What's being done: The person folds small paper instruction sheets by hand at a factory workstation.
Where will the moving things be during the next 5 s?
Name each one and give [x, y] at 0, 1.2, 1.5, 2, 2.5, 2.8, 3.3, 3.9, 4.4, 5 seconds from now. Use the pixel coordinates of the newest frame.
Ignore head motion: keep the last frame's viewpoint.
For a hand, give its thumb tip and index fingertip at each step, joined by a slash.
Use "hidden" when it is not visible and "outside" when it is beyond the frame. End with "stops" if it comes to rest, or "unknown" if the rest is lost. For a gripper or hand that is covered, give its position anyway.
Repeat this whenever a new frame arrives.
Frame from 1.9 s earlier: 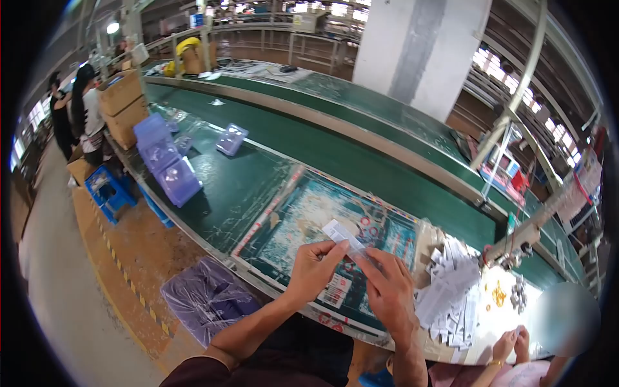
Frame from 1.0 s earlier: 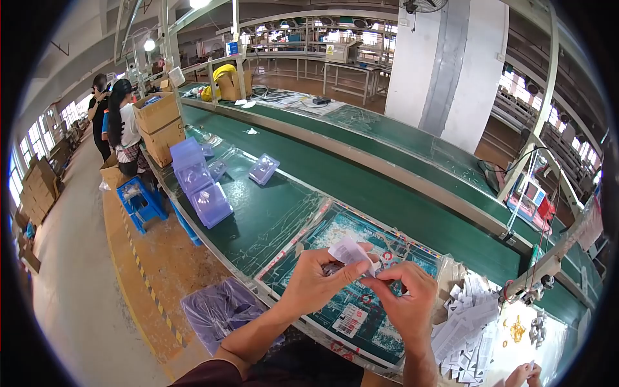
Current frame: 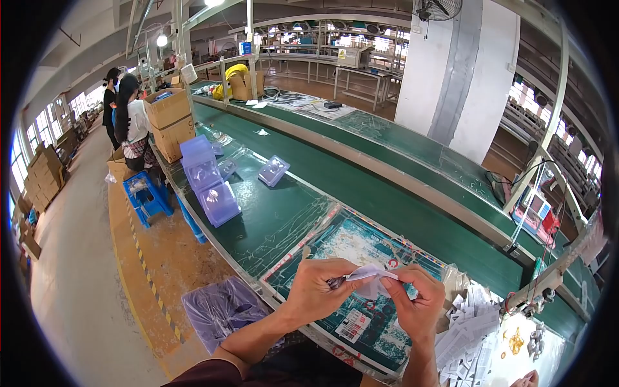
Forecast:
white paper instruction sheet: [371, 275] [363, 260] [360, 275] [370, 261] [372, 268] [363, 269] [373, 263] [372, 265] [369, 265] [367, 266]
bundle of folded paper sheets: [336, 283] hidden hidden [327, 264] [327, 270] [329, 281] [330, 278] [331, 274] [328, 276] [325, 278]
left hand: [366, 279]/[367, 273] [352, 253]/[357, 263] [356, 258]/[361, 266] [359, 257]/[360, 255] [355, 261]/[362, 261] [347, 250]/[349, 264] [355, 258]/[363, 255] [367, 266]/[365, 244] [361, 262]/[359, 245] [356, 263]/[355, 246]
right hand: [385, 280]/[389, 274] [387, 289]/[382, 271] [372, 293]/[367, 283] [372, 279]/[377, 274] [368, 285]/[376, 282] [371, 301]/[372, 292] [375, 279]/[383, 285] [376, 281]/[374, 288] [373, 280]/[371, 285] [374, 278]/[375, 267]

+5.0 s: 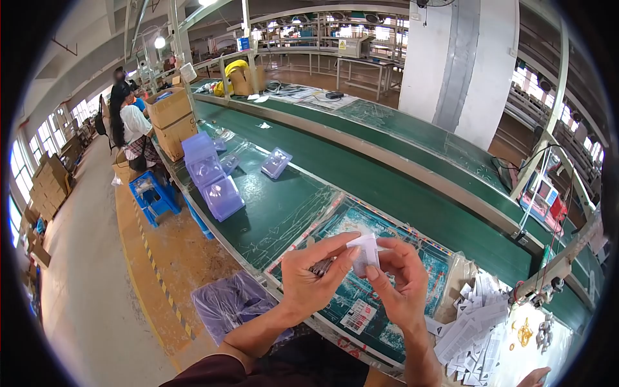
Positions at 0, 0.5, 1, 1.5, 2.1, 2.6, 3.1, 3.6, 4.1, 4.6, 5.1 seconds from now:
white paper instruction sheet: [365, 253] [375, 260] [376, 256] [379, 262] [386, 258] [383, 259] [367, 256] [372, 256] [374, 255] [371, 251] [370, 267]
bundle of folded paper sheets: [321, 267] [332, 270] [329, 273] [333, 287] [337, 287] [337, 288] [321, 262] [323, 263] [328, 265] stops
left hand: [353, 251]/[352, 234] [360, 259]/[365, 242] [357, 271]/[358, 248] [360, 285]/[357, 271] [368, 287]/[366, 279] [365, 282]/[364, 285] [355, 261]/[358, 262] [356, 262]/[360, 257] stops
right hand: [372, 266]/[374, 255] [375, 272]/[379, 271] [371, 265]/[380, 273] [377, 269]/[386, 277] [385, 268]/[393, 269] [381, 270]/[384, 267] [385, 268]/[387, 254] [375, 278]/[380, 269] [379, 266]/[382, 264] [377, 264]/[381, 258] [383, 270]/[378, 261]

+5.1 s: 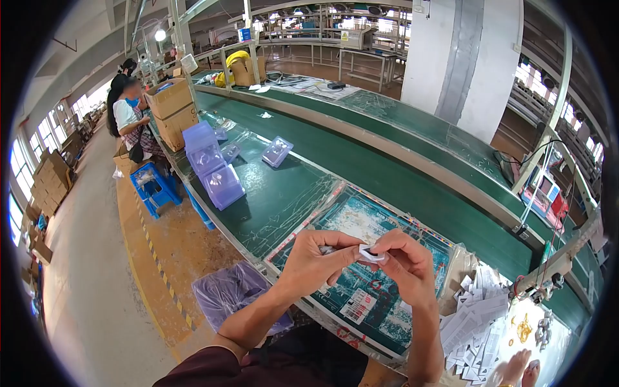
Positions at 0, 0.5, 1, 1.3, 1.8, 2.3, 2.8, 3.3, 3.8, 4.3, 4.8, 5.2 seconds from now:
white paper instruction sheet: [370, 253] [364, 251] [354, 257] [340, 255] [339, 259] hidden hidden hidden hidden hidden hidden hidden
bundle of folded paper sheets: [328, 250] [327, 249] [317, 248] [333, 260] [335, 263] [340, 259] [334, 260] [342, 262] [345, 263] [344, 262] [341, 261] [311, 263]
left hand: [360, 250]/[363, 246] [358, 249]/[361, 244] [320, 218]/[334, 218] [324, 227]/[345, 227] [321, 243]/[340, 221] [321, 264]/[328, 221] [342, 266]/[341, 227] [338, 272]/[343, 225] [344, 268]/[349, 225] [347, 267]/[347, 221] [351, 248]/[339, 214] [324, 249]/[331, 236]
right hand: [383, 257]/[378, 247] [373, 252]/[372, 242] [366, 255]/[364, 250] [348, 257]/[348, 254] [334, 269]/[339, 254] [335, 273]/[351, 238] [339, 274]/[349, 248] [343, 274]/[352, 249] [346, 273]/[355, 248] [346, 276]/[358, 248] [337, 283]/[365, 245] [422, 322]/[428, 311]

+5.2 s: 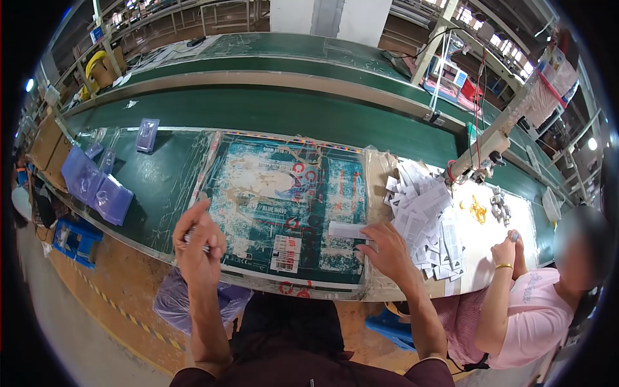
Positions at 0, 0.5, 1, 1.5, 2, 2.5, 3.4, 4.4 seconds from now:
bundle of folded paper sheets: [196, 242] [232, 245] [276, 201] [293, 173] [301, 128] [303, 146] [255, 103] [281, 124]
white paper instruction sheet: [354, 231] [367, 211] [322, 184] [332, 136] [347, 121] [342, 153] [317, 112] [336, 128]
left hand: [201, 219]/[204, 200] [263, 230]/[268, 226] [307, 191]/[308, 188] [318, 156]/[327, 142] [341, 118]/[340, 117] [337, 141]/[334, 143] [296, 90]/[307, 102] [324, 114]/[324, 117]
right hand: [360, 245]/[361, 231] [375, 228]/[376, 222] [335, 194]/[332, 194] [357, 125]/[346, 136] [366, 121]/[362, 119] [360, 122]/[365, 98] [337, 146]/[345, 98] [336, 145]/[340, 133]

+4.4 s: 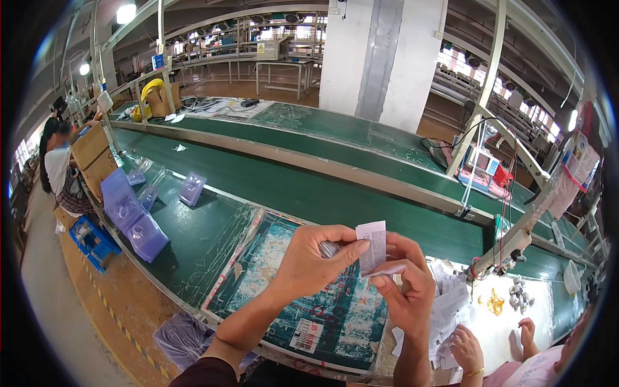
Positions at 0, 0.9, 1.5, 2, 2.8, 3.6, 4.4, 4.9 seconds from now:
bundle of folded paper sheets: [330, 249] [332, 263] [334, 262] [334, 264] [319, 255] stops
left hand: [367, 247]/[366, 246] [368, 264]/[375, 247] [371, 257]/[375, 243] [367, 256]/[373, 243] [357, 243]/[360, 227] stops
right hand: [372, 276]/[377, 268] [373, 275]/[387, 281] [371, 275]/[380, 278] [370, 273]/[376, 277] [374, 268]/[380, 247] [367, 273]/[379, 258] [367, 272]/[369, 267] [366, 268]/[374, 254]

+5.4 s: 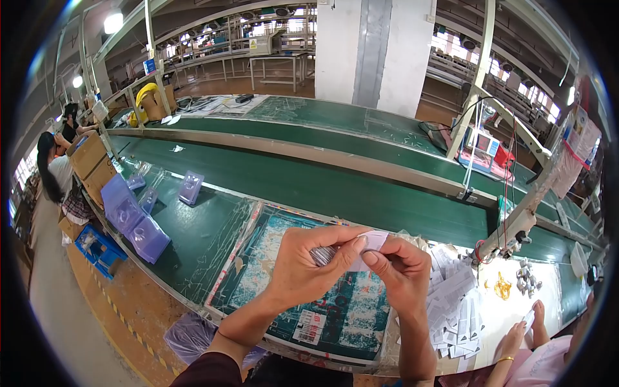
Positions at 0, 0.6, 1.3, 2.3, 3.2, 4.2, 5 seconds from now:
bundle of folded paper sheets: [323, 255] [346, 271] [332, 268] [320, 259] [328, 263] [340, 263] [324, 251]
white paper instruction sheet: [368, 249] [412, 237] [424, 232] [376, 227] [384, 229] [378, 225] [373, 213]
left hand: [358, 246]/[362, 228] [382, 264]/[380, 250] [378, 265]/[371, 255] [361, 247]/[356, 244] [366, 248]/[363, 241] [358, 248]/[351, 239] [354, 231]/[349, 226]
right hand: [368, 256]/[371, 252] [409, 246]/[412, 245] [417, 247]/[421, 244] [376, 262]/[383, 253] [388, 256]/[394, 230] [380, 248]/[380, 238] [380, 249]/[382, 229]

